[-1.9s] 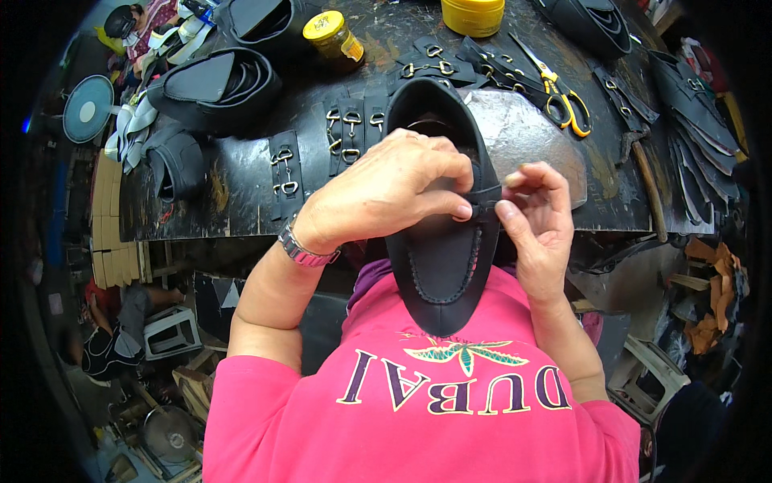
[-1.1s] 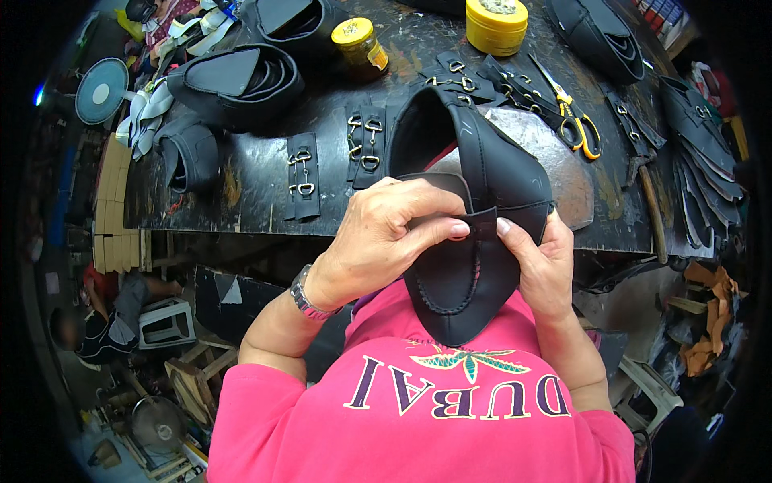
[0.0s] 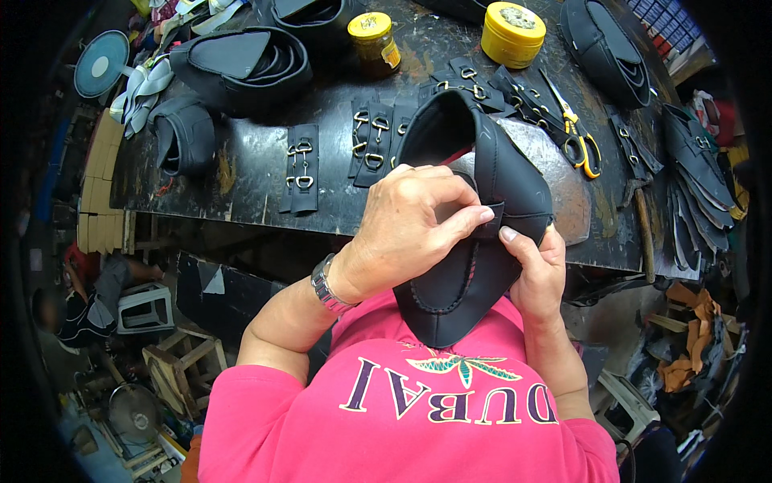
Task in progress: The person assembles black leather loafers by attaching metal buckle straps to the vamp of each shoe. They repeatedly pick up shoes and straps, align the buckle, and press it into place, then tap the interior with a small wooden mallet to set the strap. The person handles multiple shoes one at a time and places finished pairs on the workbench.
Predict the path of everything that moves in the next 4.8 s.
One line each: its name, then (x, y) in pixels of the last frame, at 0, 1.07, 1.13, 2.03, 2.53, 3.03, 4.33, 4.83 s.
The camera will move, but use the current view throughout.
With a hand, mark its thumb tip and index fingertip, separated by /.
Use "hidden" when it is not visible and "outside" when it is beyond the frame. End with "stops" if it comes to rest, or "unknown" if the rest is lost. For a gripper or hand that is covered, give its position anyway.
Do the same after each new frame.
black strap with gold buckle: (485, 219) (487, 220) (487, 220) (480, 211) (479, 212) (470, 210) (476, 193) (477, 199)
left hand: (476, 212)/(468, 211) (482, 211)/(474, 208) (481, 211)/(473, 207) (481, 195)/(469, 195) (486, 191)/(468, 199) (484, 186)/(463, 194) (456, 212)/(474, 198) (442, 214)/(470, 211)
right hand: (505, 231)/(501, 205) (508, 232)/(504, 202) (507, 232)/(504, 202) (524, 216)/(501, 191) (524, 214)/(500, 188) (523, 208)/(496, 188) (521, 197)/(497, 183) (510, 206)/(491, 188)

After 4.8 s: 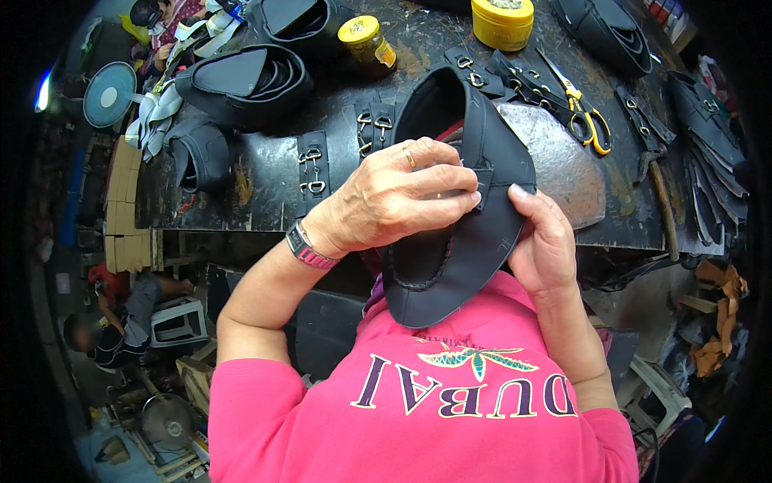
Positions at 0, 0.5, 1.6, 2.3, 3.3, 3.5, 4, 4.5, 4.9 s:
black leather loafer upper: (462, 199) (466, 194) (497, 211) (499, 222) (495, 220) (494, 213) (525, 164) (488, 147) (483, 151)
black strap with gold buckle: (480, 186) (471, 196) (508, 217) (511, 231) (503, 222) (498, 211) (511, 199) hidden hidden
wooden-handled hammer: (662, 196) (662, 196) (662, 196) (662, 196) (662, 196) (662, 196) (662, 196) (662, 196) (662, 180)
left hand: (447, 205)/(473, 199) (465, 204)/(463, 159) (434, 196)/(453, 174) (460, 212)/(470, 171) (434, 192)/(458, 172) (428, 181)/(456, 167) (416, 149)/(443, 118) (423, 133)/(422, 104) (423, 136)/(427, 109)
right hand: (515, 190)/(494, 174) (492, 200)/(493, 175) (560, 210)/(552, 181) (564, 223)/(562, 185) (554, 216)/(544, 187) (552, 225)/(543, 190) (584, 206)/(588, 165) (528, 227)/(512, 203) (666, 208)/(676, 179)

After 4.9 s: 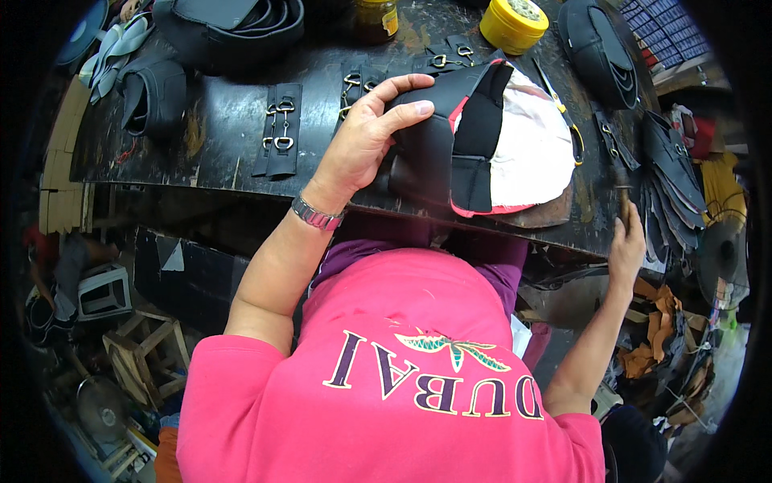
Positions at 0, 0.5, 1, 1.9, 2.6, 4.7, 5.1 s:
black leather loafer upper: (480, 138) (474, 141) (472, 147) (459, 180) (457, 180) (435, 143) (442, 165)
black strap with gold buckle: hidden hidden hidden hidden hidden (459, 153) (467, 181)
wooden-handled hammer: (622, 199) (578, 206) (562, 187) (527, 160) (564, 190) (603, 242) (603, 242)
left hand: (426, 108)/(430, 84) (429, 109)/(433, 84) (415, 91)/(430, 74) (428, 77)/(443, 83) (418, 68)/(436, 81) (388, 137)/(409, 99) (420, 141)/(432, 115)
right hand: (621, 223)/(635, 201) (534, 229)/(546, 191) (562, 228)/(572, 191) (539, 204)/(543, 166) (562, 235)/(574, 206) (528, 133)/(549, 97) (464, 145)/(467, 135)

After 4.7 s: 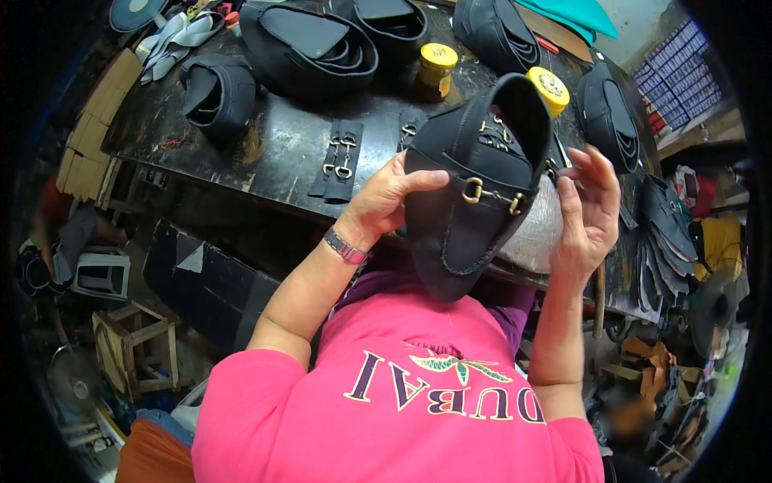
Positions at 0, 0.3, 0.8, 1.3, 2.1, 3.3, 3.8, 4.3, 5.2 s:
black leather loafer upper: (476, 187) (479, 206) (476, 205) (483, 198) (459, 221) (460, 216) (378, 118) (360, 150) (369, 148)
black strap with gold buckle: (493, 197) (497, 220) (489, 217) (474, 203) (474, 225) (462, 220) (373, 107) (356, 141) (364, 138)
left hand: (444, 177)/(459, 150) (467, 183)/(474, 166) (447, 165)/(464, 158) (436, 151)/(408, 104) (474, 194)/(491, 174) (449, 207)/(469, 189) (364, 83)/(369, 75) (375, 76)/(375, 85) (512, 259)/(518, 259)
right hand: (546, 186)/(564, 159) (498, 191)/(500, 184) (513, 209)/(512, 192) (529, 216)/(525, 188) (536, 207)/(584, 170) (535, 192)/(541, 166) (495, 215)/(491, 204) (474, 234)/(470, 225) (613, 155)/(616, 150)

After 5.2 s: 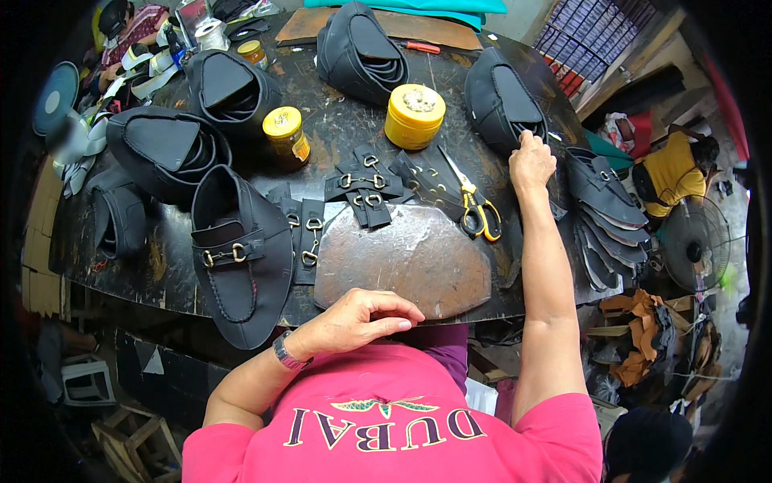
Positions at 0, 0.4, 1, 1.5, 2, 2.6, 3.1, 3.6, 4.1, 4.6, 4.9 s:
black leather loafer upper: (504, 100) (492, 110) (400, 294) (392, 298) (389, 300) (389, 303) (388, 311) (384, 320) (371, 321) stops
black strap with gold buckle: (544, 202) (544, 202) (544, 202) (545, 190) (524, 221) (480, 241) (461, 270) (426, 318) (418, 318) (414, 312) (414, 311)
left hand: (409, 324)/(419, 317) (327, 212)/(378, 223) (358, 285)/(369, 248) (346, 274)/(352, 252) (347, 266)/(361, 252) (346, 269)/(360, 257) (362, 265)/(382, 255) (366, 264)/(401, 262) (375, 275)/(400, 267) stops
right hand: (521, 149)/(524, 141) (534, 190)/(535, 173) (539, 212)/(544, 198) (551, 191)/(553, 184) (533, 222)/(533, 218) (481, 246)/(491, 242) (487, 256)/(473, 244) (452, 314)/(461, 297) (416, 298)/(432, 294) (412, 291)/(427, 290) (411, 290)/(426, 290)

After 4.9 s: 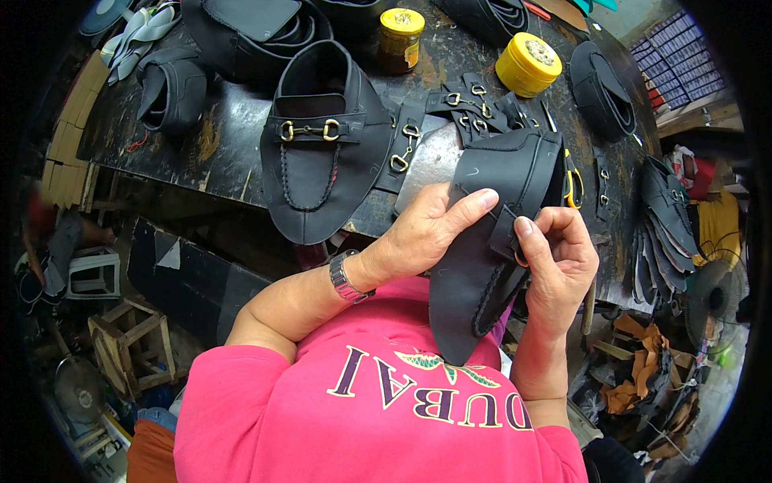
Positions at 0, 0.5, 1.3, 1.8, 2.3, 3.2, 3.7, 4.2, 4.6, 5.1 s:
black leather loafer upper: (492, 235) (491, 237) (484, 237) (479, 238) (481, 241) (472, 249) (477, 247) (472, 247) (467, 244) (463, 243)
black strap with gold buckle: (516, 245) (510, 243) (508, 222) (513, 228) (512, 247) (488, 258) (482, 238) (496, 249) (485, 250) (481, 250)
left hand: (490, 195)/(508, 197) (494, 214)/(504, 198) (493, 196)/(501, 187) (489, 191)/(496, 180) (486, 236)/(493, 203) (453, 226)/(464, 212) (462, 205)/(478, 209) (461, 219)/(473, 205) (447, 216)/(460, 205) (423, 215)/(407, 166)
right hand: (522, 223)/(535, 227) (514, 222)/(526, 227) (513, 236)/(512, 216) (497, 252)/(488, 223) (508, 260)/(533, 221) (512, 272)/(521, 249) (482, 261)/(487, 240) (502, 266)/(534, 217) (525, 271)/(539, 256) (523, 260)/(544, 250)

